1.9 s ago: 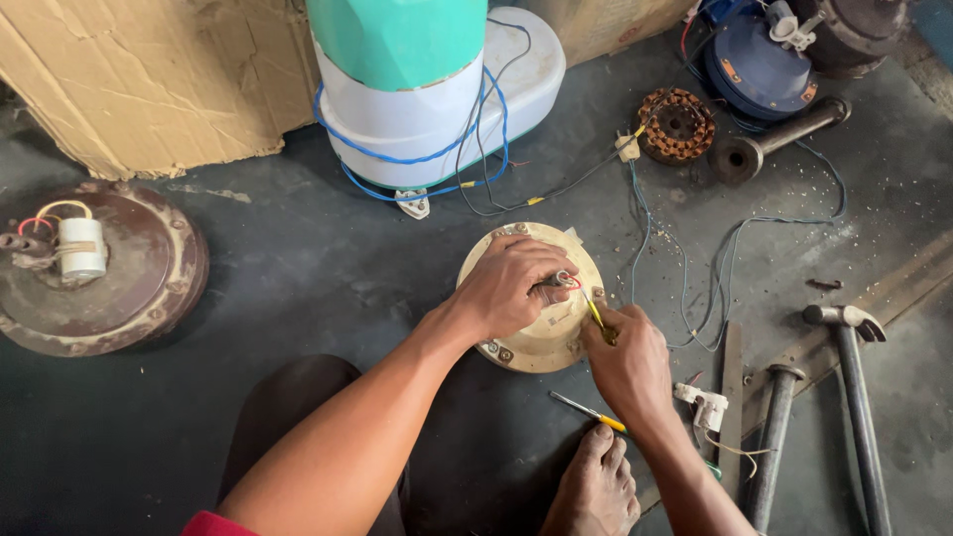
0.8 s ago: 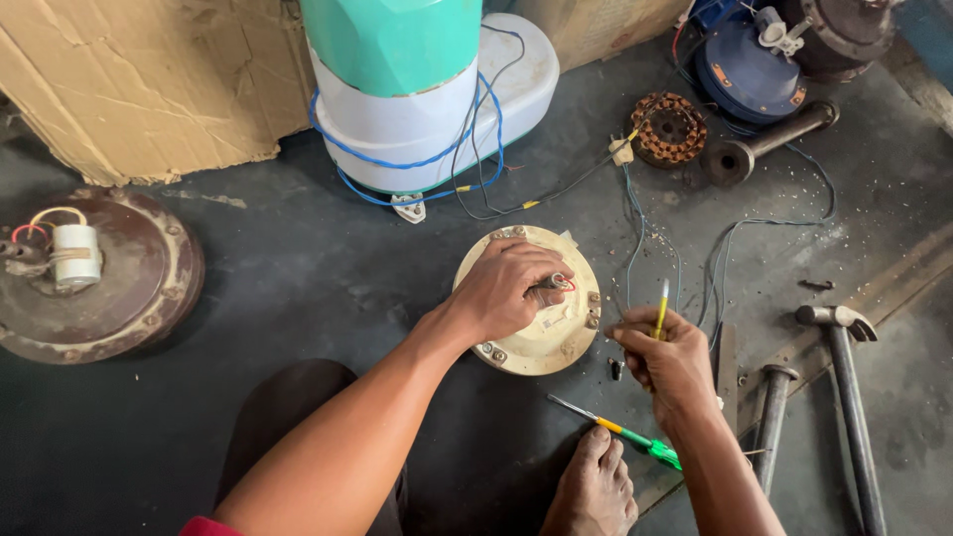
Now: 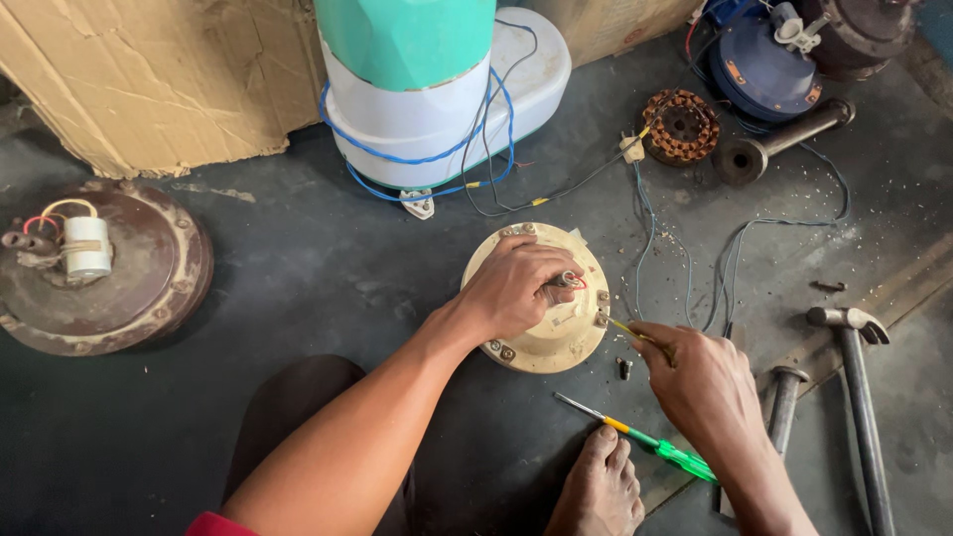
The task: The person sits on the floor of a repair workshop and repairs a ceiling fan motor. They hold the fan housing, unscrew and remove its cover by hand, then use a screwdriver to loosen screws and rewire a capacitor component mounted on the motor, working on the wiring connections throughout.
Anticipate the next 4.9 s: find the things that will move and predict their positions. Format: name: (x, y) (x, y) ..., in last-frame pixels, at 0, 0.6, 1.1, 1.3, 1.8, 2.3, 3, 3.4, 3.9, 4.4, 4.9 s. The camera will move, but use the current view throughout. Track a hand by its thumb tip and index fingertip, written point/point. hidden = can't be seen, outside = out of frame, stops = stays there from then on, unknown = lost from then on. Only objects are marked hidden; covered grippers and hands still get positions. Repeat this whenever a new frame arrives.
small yellow screwdriver: (640, 337) (627, 330) (617, 332) (615, 329) (640, 350) (631, 327) (612, 336) (626, 343) (614, 336) (610, 327) (624, 328)
right hand: (640, 342)/(637, 327) (631, 331)/(630, 326) (635, 360)/(624, 340) (627, 350)/(619, 331) (638, 362)/(642, 339) (626, 330)/(624, 321) (618, 343)/(617, 333) (623, 349)/(624, 334) (617, 342)/(615, 333) (618, 338)/(618, 336) (624, 339)/(626, 318)

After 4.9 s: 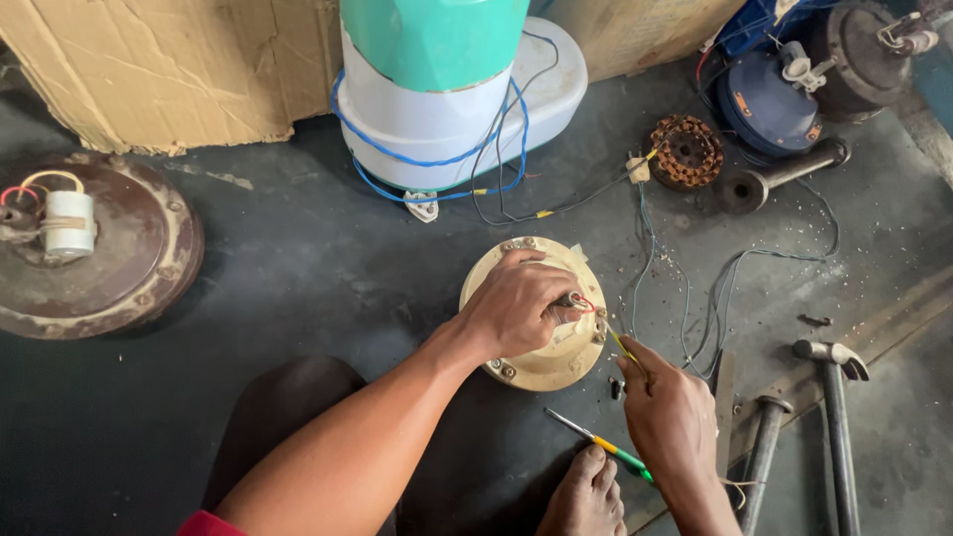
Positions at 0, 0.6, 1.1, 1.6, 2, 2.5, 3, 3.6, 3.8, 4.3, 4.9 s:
small yellow screwdriver: (627, 351) (621, 323) (626, 318) (619, 325) (622, 366) (615, 358) (627, 352) (629, 351) (624, 350) (638, 321) (677, 337)
right hand: (626, 363)/(629, 341) (636, 321)/(623, 312) (651, 322)/(623, 320) (660, 343)/(623, 327) (613, 370)/(621, 347) (609, 369)/(618, 349) (616, 351)/(622, 329) (635, 336)/(623, 332) (635, 336)/(624, 336) (645, 331)/(642, 322) (666, 339)/(673, 326)

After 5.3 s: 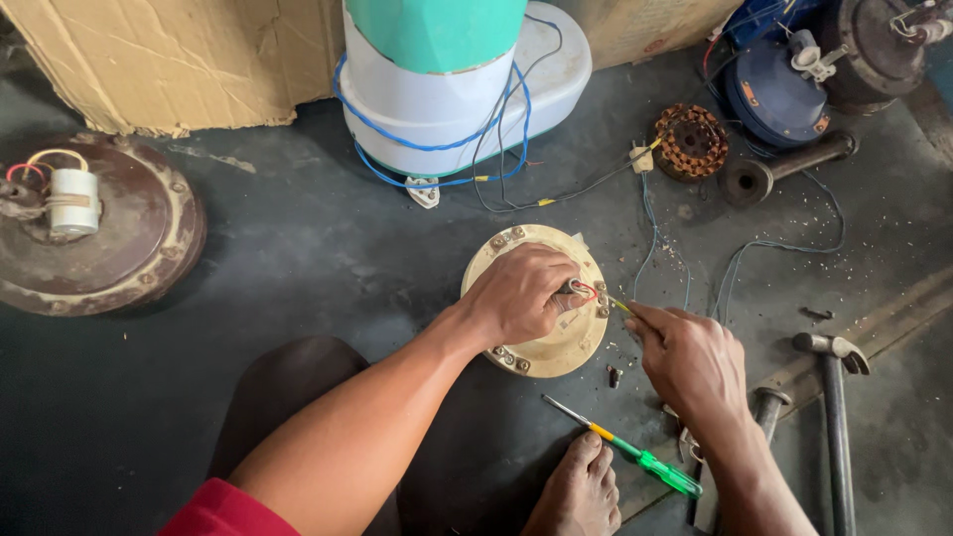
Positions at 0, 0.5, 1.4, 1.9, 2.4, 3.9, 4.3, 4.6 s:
small yellow screwdriver: (625, 310) (616, 300) (622, 297) (631, 274) (653, 270) hidden hidden (621, 300)
right hand: (633, 322)/(631, 307) (643, 319)/(638, 318) (634, 304)/(637, 301) (602, 284)/(613, 278) (630, 278)/(639, 283) (622, 321)/(627, 312) (612, 326)/(622, 309) (622, 310)/(623, 301)

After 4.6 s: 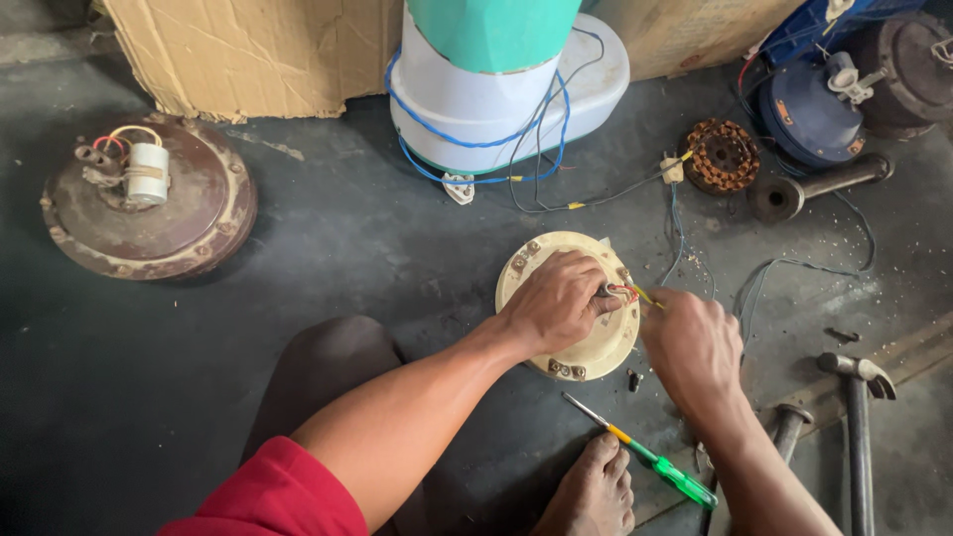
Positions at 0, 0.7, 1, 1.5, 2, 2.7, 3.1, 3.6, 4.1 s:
cream ceiling fan motor housing: (567, 305) (573, 300) (572, 300) (570, 299) (569, 298) (571, 300) (569, 298) (561, 283) (559, 276)
small yellow screwdriver: (649, 299) (663, 275) (643, 272) (653, 258) (704, 290) (660, 270) (712, 287) (646, 318) (680, 372)
left hand: (620, 304)/(604, 295) (623, 304)/(603, 292) (625, 301)/(601, 293) (616, 298)/(602, 286) (620, 304)/(596, 290) (617, 304)/(599, 290) (617, 304)/(601, 290) (591, 281)/(614, 270) (605, 289)/(595, 263)
right hand: (650, 309)/(651, 301) (646, 290)/(653, 279) (628, 282)/(644, 283) (615, 269)/(621, 284) (670, 285)/(666, 295) (648, 292)/(666, 301) (686, 296)/(688, 305) (639, 344)/(627, 330) (650, 384)/(658, 378)

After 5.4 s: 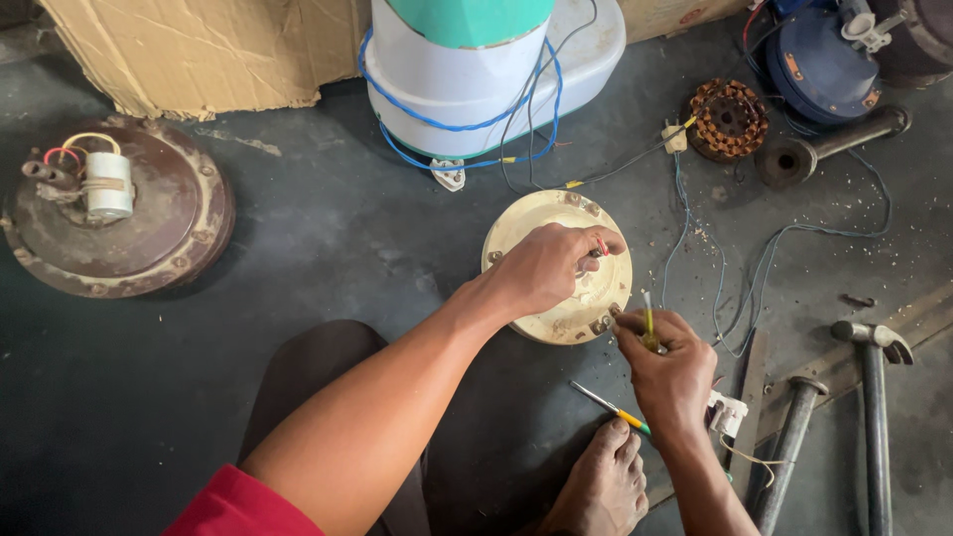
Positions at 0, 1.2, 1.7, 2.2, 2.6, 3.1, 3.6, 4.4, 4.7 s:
small yellow screwdriver: (649, 325) (639, 332) (632, 327) (625, 322) (622, 323) (627, 319) (633, 310) (622, 318) hidden
left hand: (573, 261)/(618, 244) (576, 261)/(615, 254) (604, 278)/(605, 255) (601, 280)/(610, 261) (584, 268)/(610, 262) (586, 270)/(601, 262) (613, 237)/(632, 231) (609, 251)/(633, 254) (604, 253)/(612, 271)
right hand: (620, 331)/(621, 320) (670, 357)/(649, 331) (643, 337)/(642, 314) (653, 345)/(650, 327) (650, 336)/(638, 326) (651, 338)/(652, 336) (647, 333)/(645, 327) (646, 339)/(643, 327) (652, 341)/(640, 328)

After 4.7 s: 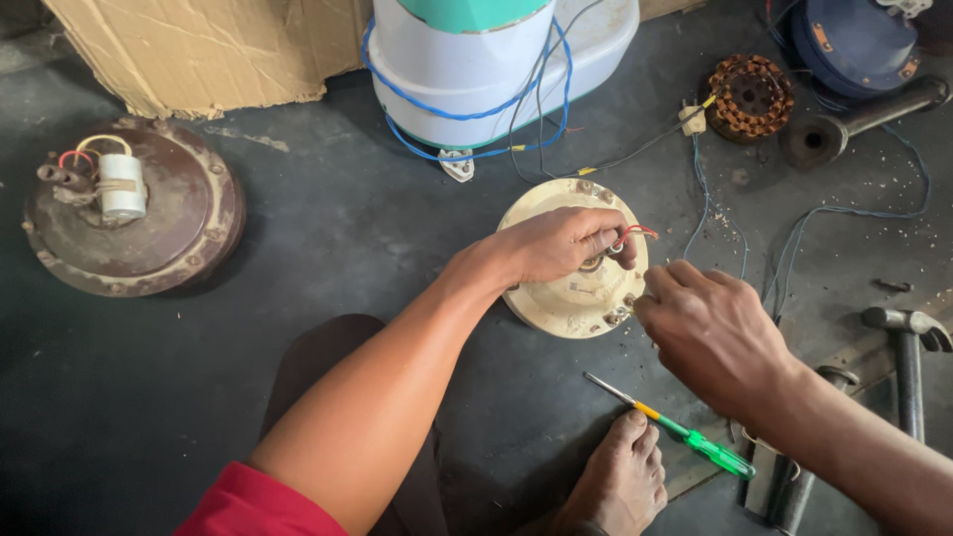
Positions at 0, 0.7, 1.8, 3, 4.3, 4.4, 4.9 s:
cream ceiling fan motor housing: (572, 258) (594, 255) stops
green-handled screwdriver: (670, 424) (670, 424) (670, 424) (670, 424) (788, 366) (794, 349) (756, 335)
left hand: (616, 242)/(625, 260) (626, 241)/(636, 255) (608, 238)/(634, 251) (624, 267)/(633, 251) (606, 264)/(612, 232) stops
right hand: (669, 332)/(655, 319) (676, 343)/(672, 313) (687, 344)/(701, 336) (662, 306)/(683, 290) (894, 418)/(875, 375) (887, 398)/(881, 361) (835, 395)/(810, 342)

